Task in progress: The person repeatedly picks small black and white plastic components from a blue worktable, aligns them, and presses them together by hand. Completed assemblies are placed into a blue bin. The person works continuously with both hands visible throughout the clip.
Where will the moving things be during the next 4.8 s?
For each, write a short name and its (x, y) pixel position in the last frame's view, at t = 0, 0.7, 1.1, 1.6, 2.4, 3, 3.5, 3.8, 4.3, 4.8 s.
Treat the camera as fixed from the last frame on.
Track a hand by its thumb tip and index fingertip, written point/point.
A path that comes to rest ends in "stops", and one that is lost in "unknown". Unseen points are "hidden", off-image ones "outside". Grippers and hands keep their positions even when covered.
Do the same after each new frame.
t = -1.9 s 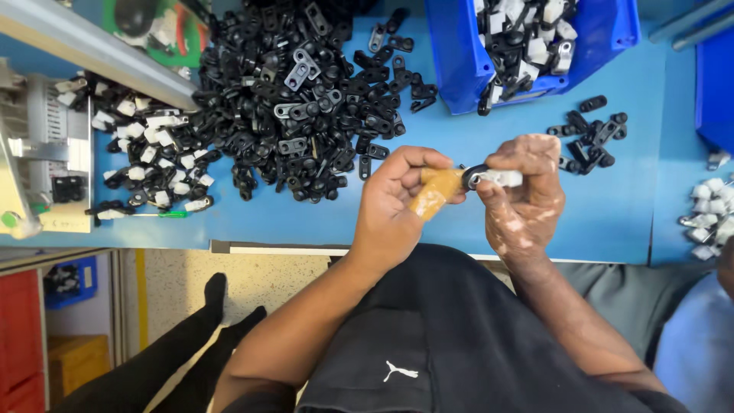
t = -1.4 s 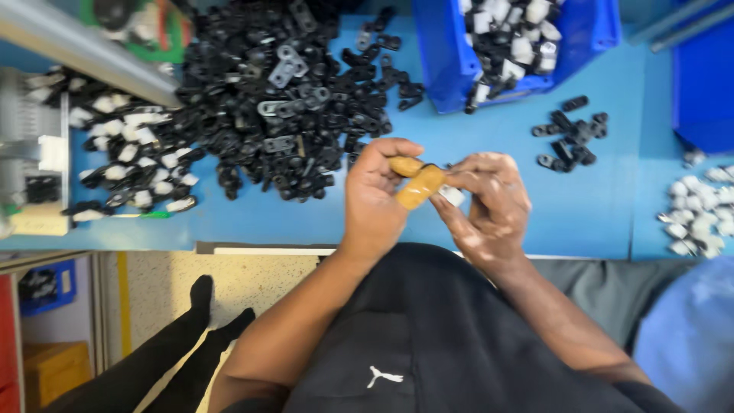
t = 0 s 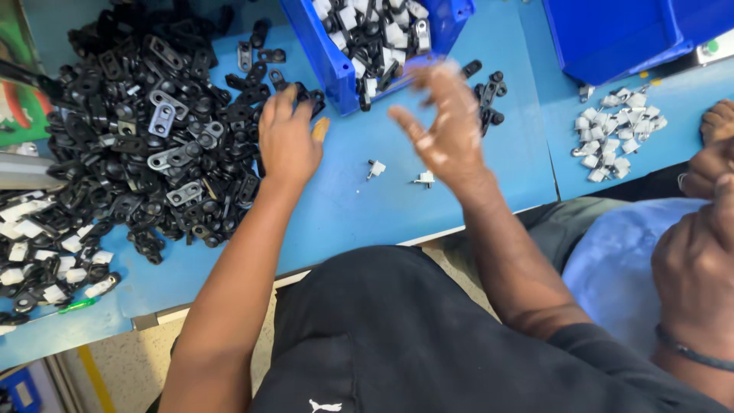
white plastic block with metal tab: (376, 169) (378, 163) (371, 173) (361, 179) (360, 177) (364, 178) (373, 177) (381, 184) (391, 177) (365, 207)
black plastic link: hidden (325, 165) (330, 169) (340, 192) (353, 192) (352, 172) (359, 174) (366, 178) (358, 177) (369, 178)
left hand: (323, 124)/(310, 104) (328, 183)/(326, 154) (325, 181)/(324, 165) (326, 188)/(333, 173) (346, 199)/(339, 172) (336, 191)/(334, 171) (354, 198)/(330, 172) (349, 196)/(328, 173) (340, 195)/(327, 177) (348, 185)/(340, 163)
right hand: (390, 117)/(408, 75) (377, 177)/(369, 154) (371, 182)/(364, 162) (362, 187)/(362, 166) (364, 189)/(359, 166) (363, 188)/(371, 162) (364, 201)/(379, 177) (361, 205)/(378, 169) (369, 180)/(377, 170) (352, 222)/(374, 192)

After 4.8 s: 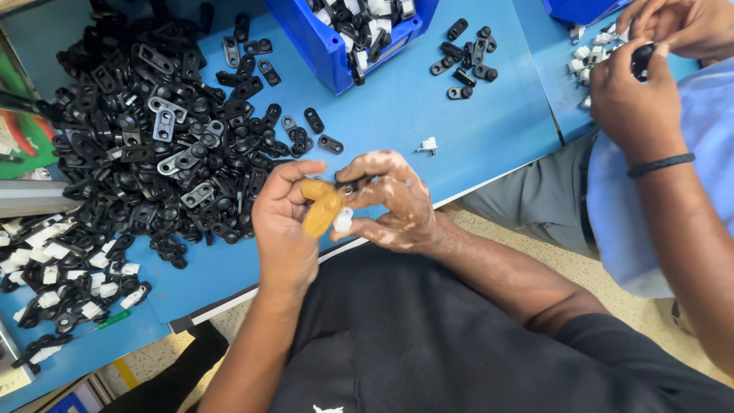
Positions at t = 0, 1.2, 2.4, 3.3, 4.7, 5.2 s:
white plastic block with metal tab: (428, 146) (434, 154) (370, 186) (342, 182) hidden hidden
black plastic link: hidden (344, 176) (351, 198) (338, 193) hidden hidden
left hand: (324, 197)/(312, 176) (345, 192)/(346, 182) (333, 185)/(347, 175) (342, 208)/(332, 184) unknown
right hand: (334, 235)/(351, 202) (424, 160)/(434, 149) (381, 196)/(383, 177) (350, 188)/(352, 174) (425, 179)/(441, 167) (433, 180)/(441, 177)

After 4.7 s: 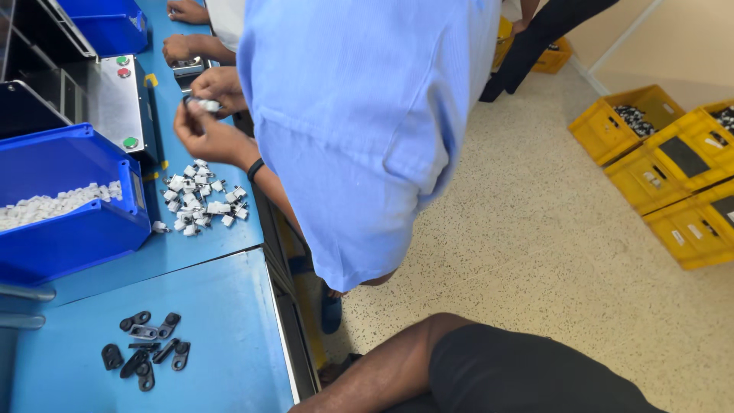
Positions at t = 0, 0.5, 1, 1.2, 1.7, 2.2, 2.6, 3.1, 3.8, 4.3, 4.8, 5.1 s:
bunch of white plastic blocks: (201, 198) (201, 198) (201, 198) (201, 198) (201, 198) (201, 198) (201, 198) (201, 198) (182, 240) (206, 273) (224, 286) (218, 288)
right hand: outside (216, 412)/(210, 411) outside outside outside outside/(61, 404) (165, 358)/(153, 335) (244, 178)/(270, 134) (196, 292)/(186, 271) (231, 228)/(226, 230) (169, 197)/(197, 155) (182, 232)/(176, 216)

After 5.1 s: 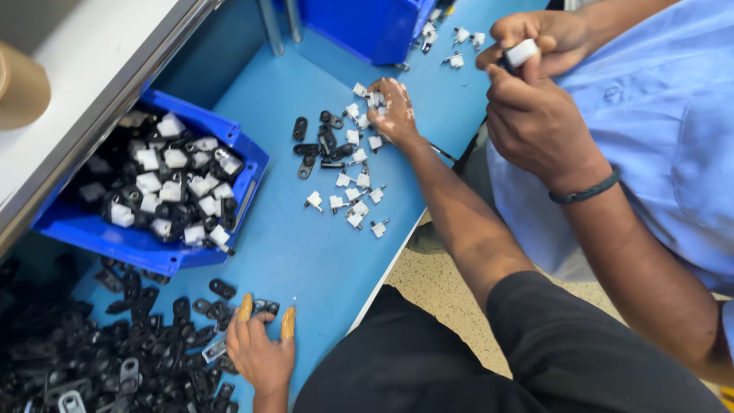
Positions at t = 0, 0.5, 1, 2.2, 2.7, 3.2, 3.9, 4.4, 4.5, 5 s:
bunch of white plastic blocks: (359, 172) (346, 185) (317, 240) (264, 341) (256, 328) (270, 314) (238, 317) stops
handful of black plastic links: hidden hidden hidden outside (181, 393) (205, 376) stops
heap of black and white assemblies: (164, 181) (164, 181) (164, 181) (164, 181) (164, 181) (164, 181) (123, 189) (129, 198) (120, 199) (100, 214)
left hand: (286, 315)/(267, 316) (287, 314)/(266, 317) (284, 314)/(267, 312) outside (225, 394)/(202, 371) (236, 375)/(217, 350) (131, 271)/(79, 259) (115, 281)/(82, 267) (115, 284)/(81, 269) (122, 289)/(89, 276)
right hand: (370, 105)/(374, 87) (333, 116)/(337, 87) (322, 228)/(326, 206) (256, 315)/(246, 295) (257, 324)/(239, 306) (258, 315)/(243, 298) (171, 254)/(130, 222) (31, 220)/(3, 189) outside (94, 234)/(50, 200)

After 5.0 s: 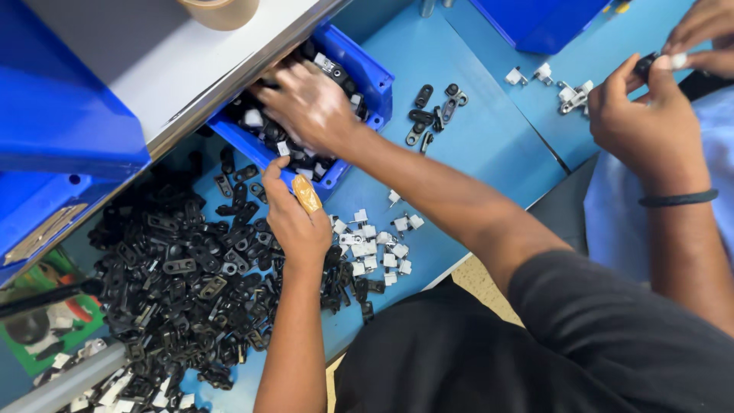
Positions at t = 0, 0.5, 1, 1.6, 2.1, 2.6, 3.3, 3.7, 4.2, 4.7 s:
heap of black and white assemblies: (300, 112) (299, 124) (263, 200) stops
white plastic block with metal tab: hidden hidden hidden (368, 232) (350, 272) (353, 291) (356, 293) (362, 288) (385, 283) (368, 297)
black plastic link: hidden hidden hidden (306, 271) (342, 289) (350, 294) (345, 280) (345, 277) (360, 287) (351, 278)
left hand: (303, 180)/(284, 160) (291, 211)/(267, 197) (303, 210)/(293, 200) (311, 289)/(308, 276) (329, 289)/(337, 268) (341, 290)/(346, 278) (343, 286)/(331, 268) (349, 291)/(333, 275) (346, 295)/(334, 282) (340, 286)/(321, 273)
right hand: (278, 131)/(260, 91) (271, 138)/(253, 98) (365, 206)/(361, 193) (369, 234)/(361, 227) (359, 278)/(350, 263) (366, 289)/(350, 281) (358, 303)/(356, 283) (365, 300)/(363, 279) (369, 297)/(368, 279) (366, 321)/(359, 287)

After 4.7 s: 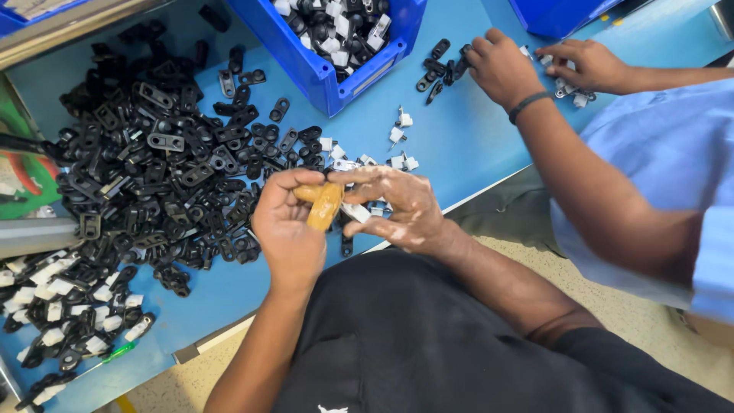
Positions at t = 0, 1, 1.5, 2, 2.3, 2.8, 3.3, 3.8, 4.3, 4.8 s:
white plastic block with metal tab: (357, 212) (385, 229) hidden hidden hidden hidden hidden hidden hidden hidden
black plastic link: hidden hidden (336, 229) (321, 213) (325, 211) (324, 213) (336, 218) (340, 211) (345, 200) (349, 189)
small black plastic piece: hidden hidden hidden (407, 190) (410, 187) (408, 117) hidden hidden hidden hidden
white plastic block with metal tab: hidden hidden hidden hidden hidden hidden (387, 216) (361, 204) (356, 193) (361, 196)
left hand: (328, 198)/(312, 179) (335, 211)/(332, 196) (338, 238)/(330, 228) (309, 218)/(312, 200) (313, 217)/(316, 196) (313, 210)/(321, 193) (324, 210)/(333, 197) (329, 207)/(339, 208) (339, 213)/(332, 183) (342, 202)/(333, 182)
right hand: (348, 237)/(351, 199) (371, 254)/(363, 217) (366, 211)/(363, 200) (415, 160)/(409, 155) (415, 195)/(419, 175) (369, 139)/(394, 125) (389, 225)/(379, 197) (367, 208)/(364, 197) (360, 206)/(359, 177) (358, 211)/(368, 182)

